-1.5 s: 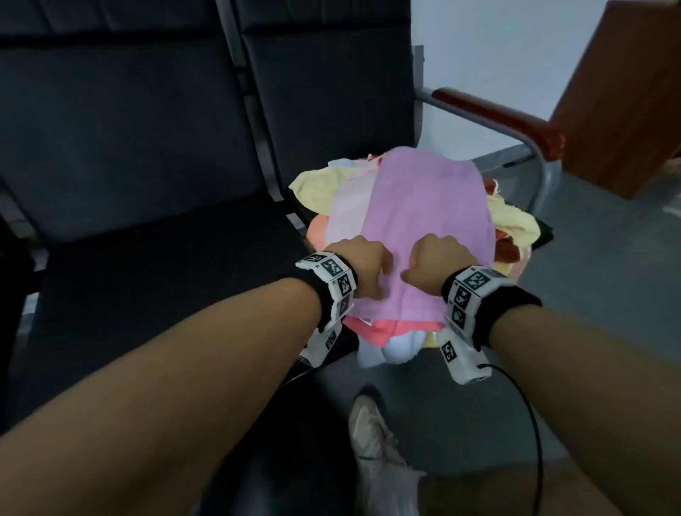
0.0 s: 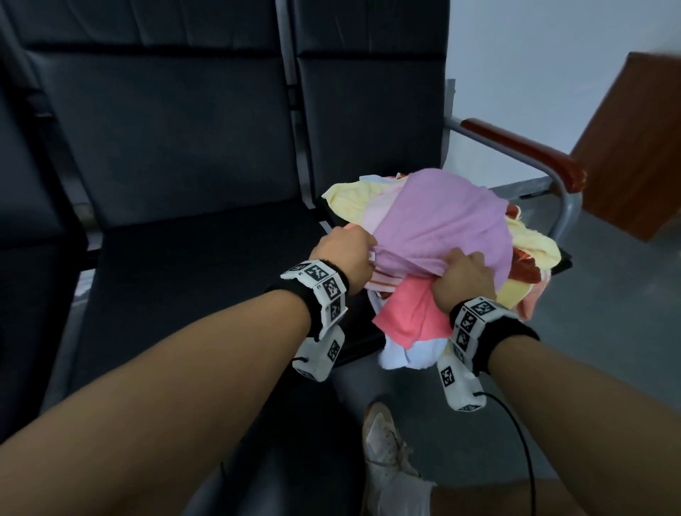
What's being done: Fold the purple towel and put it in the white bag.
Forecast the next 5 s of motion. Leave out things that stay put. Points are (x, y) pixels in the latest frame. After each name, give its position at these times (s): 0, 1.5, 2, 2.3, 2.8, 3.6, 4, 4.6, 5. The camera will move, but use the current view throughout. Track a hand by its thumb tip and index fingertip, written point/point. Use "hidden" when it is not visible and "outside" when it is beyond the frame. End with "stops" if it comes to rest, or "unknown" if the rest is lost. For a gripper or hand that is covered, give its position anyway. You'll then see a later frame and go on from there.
purple towel: (438, 226) (245, 261) (265, 249) (270, 241) (255, 236) (258, 237) stops
left hand: (360, 259)/(369, 264) (113, 245)/(113, 262) (177, 243)/(165, 240) (169, 226)/(161, 237) (135, 231)/(137, 238) (167, 247)/(166, 240) (150, 253)/(156, 244) (155, 245)/(162, 227) (168, 255)/(160, 232)
right hand: (443, 278)/(448, 266) (144, 239)/(133, 252) (193, 236)/(186, 237) (188, 234)/(192, 231) (178, 218)/(183, 232) (169, 243)/(171, 221) (178, 247)/(174, 224) (160, 236)/(155, 234) (183, 251)/(167, 217)

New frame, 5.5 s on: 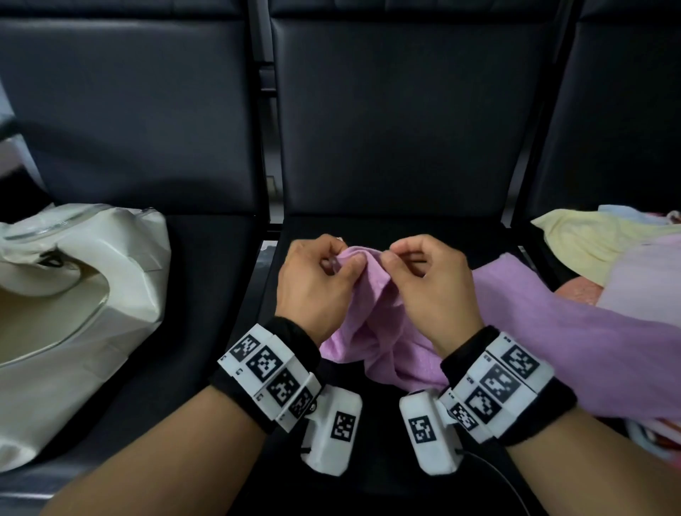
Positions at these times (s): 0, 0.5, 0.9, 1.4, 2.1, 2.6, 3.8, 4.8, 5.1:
purple towel: (495, 304) (492, 306) (491, 303) (493, 305) (493, 306) (496, 308) (426, 309) (412, 303) (408, 292)
left hand: (366, 250)/(357, 262) (355, 250)/(345, 263) (369, 269)/(367, 258) (375, 250)/(366, 254) (348, 262)/(347, 263) (388, 247)/(373, 263) (361, 275)/(355, 284) (311, 198)/(331, 222) (322, 190)/(332, 203)
right hand: (385, 252)/(388, 250) (371, 268)/(375, 271) (383, 265)/(380, 275) (381, 253)/(384, 257) (386, 252)/(383, 262) (380, 248)/(385, 256) (438, 206)/(427, 225) (464, 195)/(447, 223) (470, 185)/(454, 206)

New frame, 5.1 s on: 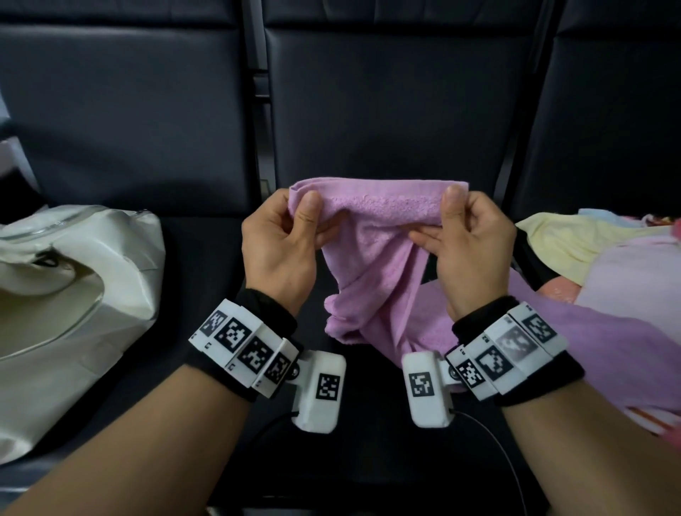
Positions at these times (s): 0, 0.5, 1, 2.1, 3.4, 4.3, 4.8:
purple towel: (394, 287) (422, 285) (514, 196) hidden (390, 289) (373, 248) (384, 337)
left hand: (312, 191)/(322, 204) (334, 183)/(350, 185) outside unknown
right hand: (450, 187)/(436, 207) (479, 187)/(473, 191) outside unknown

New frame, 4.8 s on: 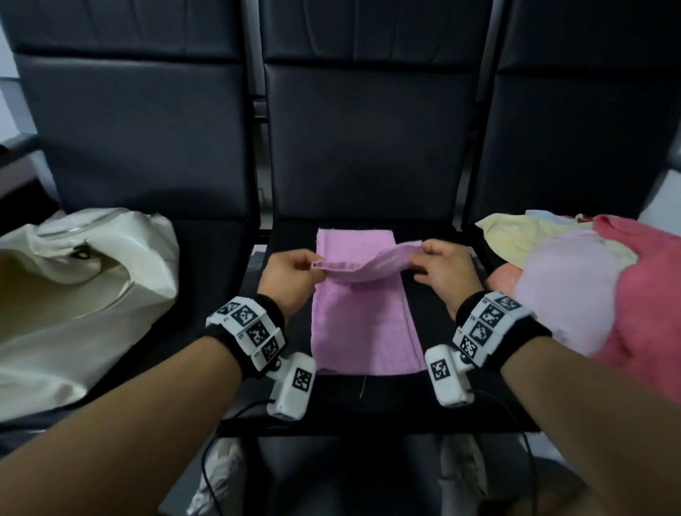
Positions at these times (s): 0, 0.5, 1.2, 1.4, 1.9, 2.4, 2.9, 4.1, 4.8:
purple towel: (363, 303) (367, 311) (365, 321) (364, 324) (361, 325) (358, 334) (364, 319) (356, 305) (352, 300)
left hand: (320, 276)/(329, 274) (323, 352)/(333, 349) (317, 368)/(323, 374) (312, 374)/(315, 379) (334, 412)/(321, 370) (328, 396)/(325, 384) (320, 301)/(309, 312) (319, 266)/(303, 283) (323, 272)/(307, 256)
right hand: (406, 257)/(408, 262) (413, 346)/(408, 341) (416, 377)/(414, 377) (411, 385)/(408, 387) (395, 427)/(394, 383) (400, 401)/(402, 403) (403, 299)/(400, 294) (381, 272)/(388, 283) (374, 272)/(389, 256)

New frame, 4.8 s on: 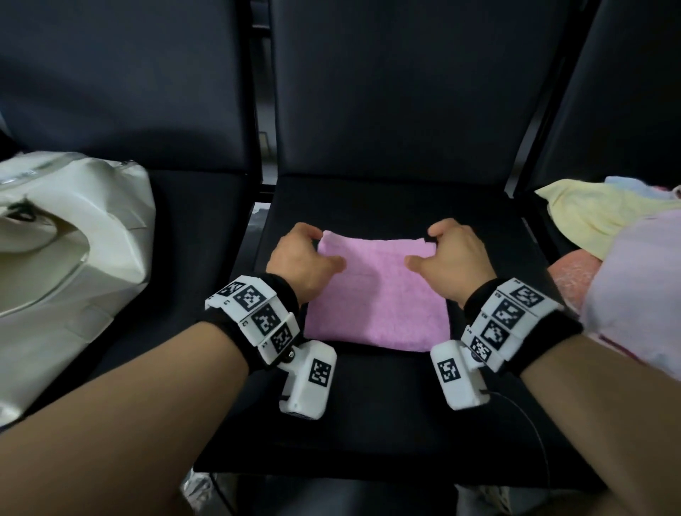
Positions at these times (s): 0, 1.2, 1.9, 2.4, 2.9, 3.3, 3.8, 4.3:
purple towel: (377, 293) (378, 281) (377, 297) (383, 315) (378, 308) (375, 315) (374, 327) (366, 332)
left hand: (341, 255)/(320, 231) (351, 299)/(359, 298) (344, 306)/(342, 303) (346, 295)/(332, 308) (331, 286)/(324, 298) (338, 291)/(323, 285) (354, 312)/(305, 299) (354, 313)/(338, 276)
right hand: (409, 257)/(428, 236) (405, 317)/(396, 307) (410, 329)/(416, 323) (418, 300)/(422, 299) (419, 300)/(425, 285) (416, 308)/(427, 278) (402, 328)/(416, 306) (370, 348)/(383, 321)

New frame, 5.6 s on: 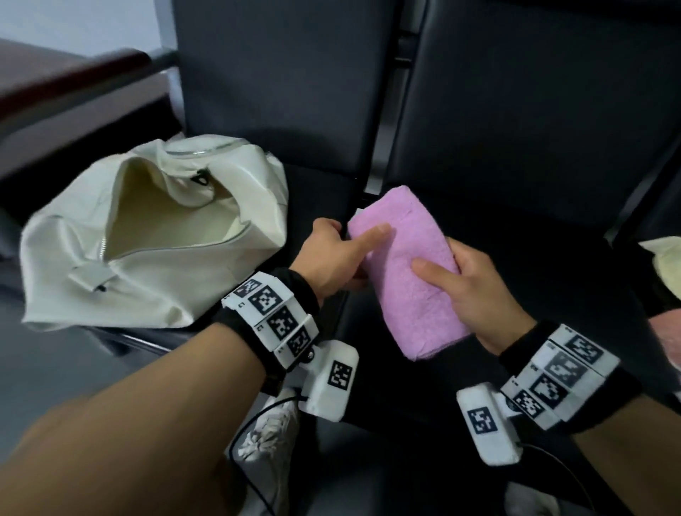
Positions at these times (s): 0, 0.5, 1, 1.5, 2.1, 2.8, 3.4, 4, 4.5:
purple towel: (410, 271) (194, 174) (138, 206) (145, 229) (153, 229) (151, 237) (152, 240) (174, 250) (133, 250)
left hand: (393, 226)/(351, 232) (193, 154)/(138, 125) (128, 204)/(123, 190) (135, 219)/(112, 223) (177, 232)/(164, 227) (182, 245)/(157, 236) (196, 261)/(170, 245) (191, 281)/(172, 244) (286, 227)/(288, 224)
right hand: (412, 263)/(409, 252) (248, 203)/(272, 155) (191, 211)/(188, 188) (189, 236)/(198, 236) (182, 241)/(201, 227) (181, 283)/(187, 234) (160, 273)/(198, 265) (168, 279)/(202, 280) (290, 251)/(294, 244)

